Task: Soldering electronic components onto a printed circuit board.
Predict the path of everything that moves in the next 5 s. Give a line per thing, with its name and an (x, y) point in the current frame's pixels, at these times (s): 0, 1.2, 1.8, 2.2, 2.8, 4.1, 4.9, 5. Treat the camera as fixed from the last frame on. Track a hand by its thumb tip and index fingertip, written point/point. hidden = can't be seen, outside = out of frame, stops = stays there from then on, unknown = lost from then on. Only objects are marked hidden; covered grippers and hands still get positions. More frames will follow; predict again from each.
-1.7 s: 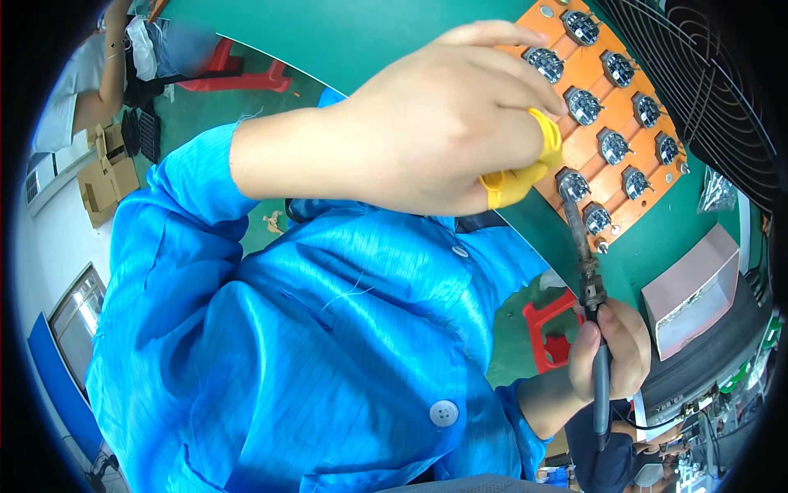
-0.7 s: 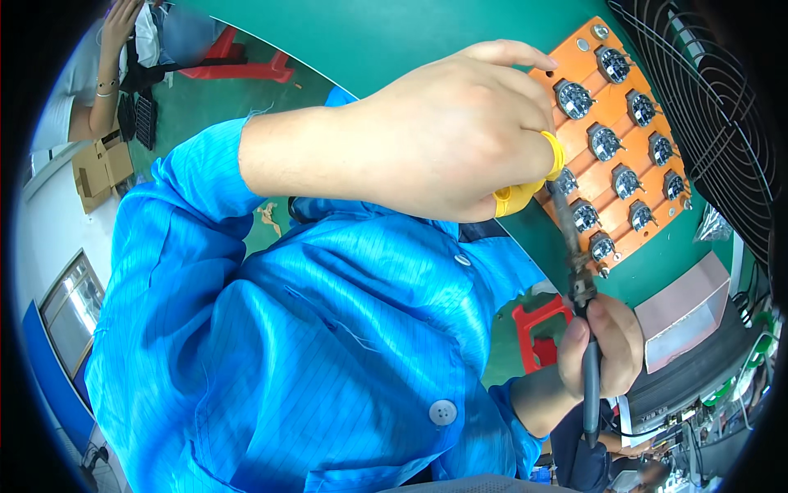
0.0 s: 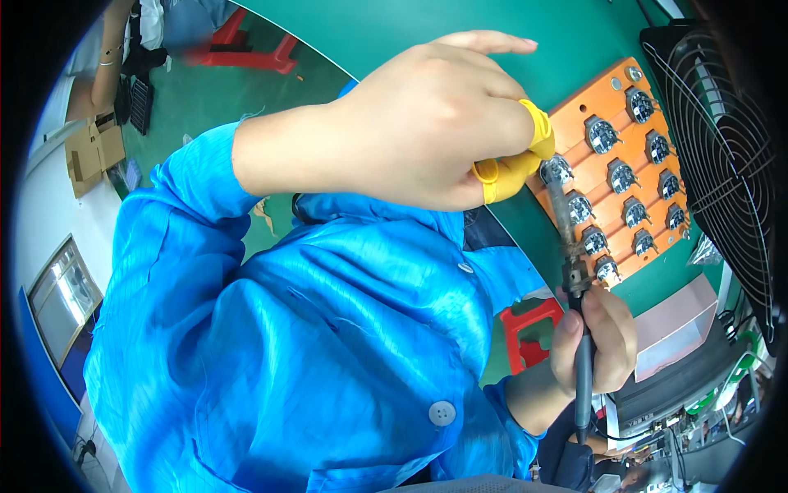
soldering iron: (577, 290) (592, 309) (642, 361) (616, 375) (627, 322) (636, 296) stops
orange tray of round circuit boards: (607, 179) (607, 179) (619, 191) (631, 188) outside hidden hidden hidden
thin solder wire: hidden (558, 104) (529, 156) hidden hidden hidden outside outside
left hand: (509, 157)/(502, 150) (528, 122)/(537, 107) (512, 186)/(555, 152) (524, 169)/(541, 136) (367, 81)/(333, 44) outside unknown
right hand: (563, 307)/(592, 298) (576, 335)/(604, 319) (629, 394)/(640, 370) (603, 389)/(614, 376) (628, 337)/(636, 321) (636, 314)/(640, 295) (618, 319)/(629, 301) (621, 321)/(632, 304)

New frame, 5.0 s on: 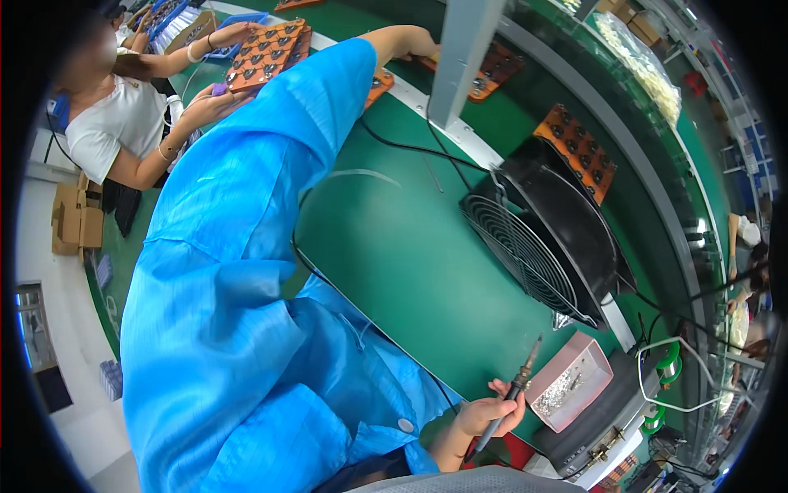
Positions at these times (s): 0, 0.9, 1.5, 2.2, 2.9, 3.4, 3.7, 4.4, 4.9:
soldering iron: (517, 386) (526, 391) (524, 381) (520, 386) (517, 384) (518, 384) (521, 385) (525, 408) (532, 441)
orange tray of round circuit boards: (484, 68) (275, 130) (427, 289) (427, 289) (411, 284) (359, 256) (374, 286) (427, 302) (452, 307)
thin solder wire: (367, 174) (367, 174) (367, 174) (368, 323) (418, 235) (308, 214) (354, 385) (392, 370) (455, 367)
left hand: (450, 57)/(443, 58) (246, 73)/(260, 73) (372, 225)/(382, 206) (327, 317)/(356, 297) (395, 242)/(400, 221) (296, 257)/(294, 255) (337, 362)/(351, 350) (388, 347)/(402, 341) (431, 367)/(442, 352)
right hand: (513, 405)/(523, 391) (528, 401)/(535, 386) (526, 400)/(531, 382) (525, 401)/(529, 382) (520, 403)/(525, 384) (523, 405)/(525, 384) (525, 402)/(529, 384) (525, 427)/(531, 409) (530, 457)/(534, 442)

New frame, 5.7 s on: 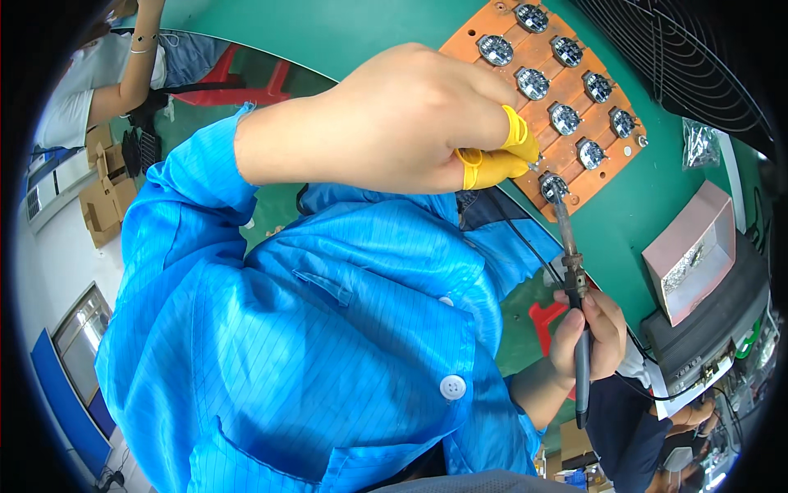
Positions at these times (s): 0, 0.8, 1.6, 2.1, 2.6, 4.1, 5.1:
soldering iron: (575, 283) (574, 275) (578, 277) (573, 279) (568, 270) (572, 252) (586, 268)
thin solder wire: (537, 168) (541, 163) hidden hidden hidden hidden (464, 100)
left hand: (499, 167)/(504, 148) (489, 161)/(512, 145) (484, 181)/(488, 167) (490, 183)/(490, 168) (455, 155)/(464, 138) (466, 149)/(457, 138) (434, 113)/(459, 83)
right hand: (576, 309)/(589, 298) (574, 298)/(587, 286) (580, 300)/(590, 288) (577, 304)/(590, 292) (572, 304)/(588, 284) (573, 286)/(591, 270) (585, 328)/(610, 287)

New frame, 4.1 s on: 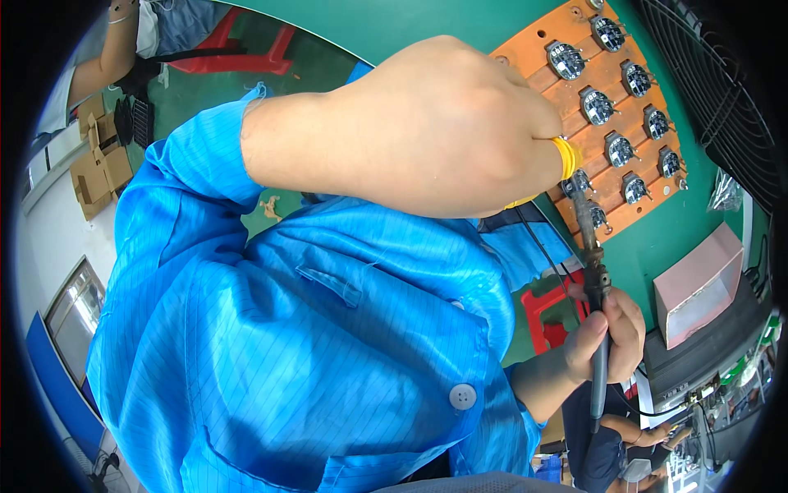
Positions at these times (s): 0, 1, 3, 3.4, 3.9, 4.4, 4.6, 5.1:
soldering iron: (596, 281) (609, 302) (581, 265) (612, 283) (570, 235) (571, 237) (567, 237) (636, 254)
left hand: (514, 166)/(507, 152) (485, 118)/(525, 92) (466, 146)/(470, 126) (475, 94)/(503, 62) (462, 103)/(469, 78) (464, 83)/(492, 54) (477, 54)/(502, 31) (524, 5)/outside
right hand: (594, 318)/(610, 299) (600, 362)/(627, 324) (576, 297)/(602, 276) (593, 343)/(629, 306) (565, 266)/(596, 247) (567, 269)/(596, 248) (567, 267)/(597, 247) (619, 309)/(654, 276)

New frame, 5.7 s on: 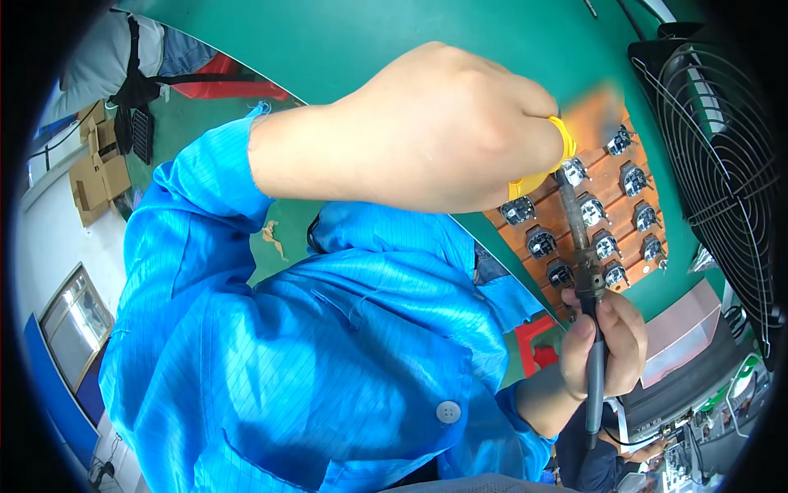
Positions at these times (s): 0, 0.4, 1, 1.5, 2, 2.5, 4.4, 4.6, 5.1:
soldering iron: (589, 286) (592, 281) (596, 314) (593, 304) (602, 296) (610, 333) (608, 303) (624, 341) (616, 394)
orange tray of round circuit boards: (585, 212) (585, 212) (585, 212) (585, 212) (585, 212) (585, 212) (585, 212) (585, 212) (581, 196)
left hand: (510, 164)/(516, 146) (500, 166)/(511, 158) (522, 163)/(523, 159) (526, 197)/(540, 193) (530, 198)/(541, 188) (555, 219)/(562, 216) (546, 186)/(548, 181) (550, 172)/(565, 158) (476, 198)/(516, 165)
right hand: (584, 312)/(608, 303) (584, 310)/(606, 298) (579, 341)/(608, 329) (587, 322)/(609, 315) (591, 318)/(611, 311) (601, 355)/(620, 344) (600, 325)/(620, 314) (612, 377)/(632, 356) (608, 412)/(616, 401)

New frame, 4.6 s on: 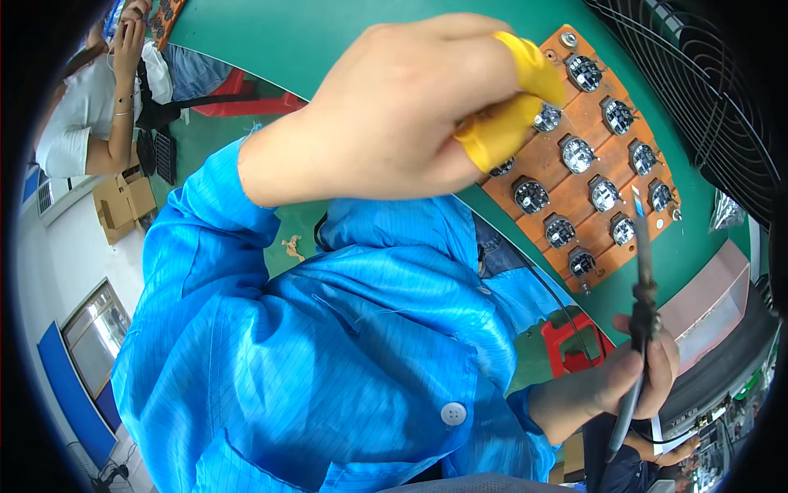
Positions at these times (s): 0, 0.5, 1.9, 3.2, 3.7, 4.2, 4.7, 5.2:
soldering iron: (643, 318) (643, 391) (628, 331) (613, 315) (639, 330) (650, 292) (653, 289) (648, 274)
orange tray of round circuit boards: (587, 169) (576, 165) (572, 152) stops
thin solder wire: hidden (499, 148) (603, 180) hidden hidden hidden hidden hidden
left hand: (515, 123)/(522, 102) (460, 174)/(490, 132) (548, 186)/(576, 175) (558, 189)/(572, 180) (584, 158)/(599, 151) (607, 159)/(621, 151) (582, 164)/(605, 160) (557, 126)/(582, 116)
right hand: (631, 361)/(653, 335) (634, 412)/(644, 400) (619, 378)/(645, 358) (608, 352)/(631, 338) (637, 376)/(656, 349) (653, 326)/(670, 306) (652, 330)/(667, 314) (655, 324)/(675, 298)

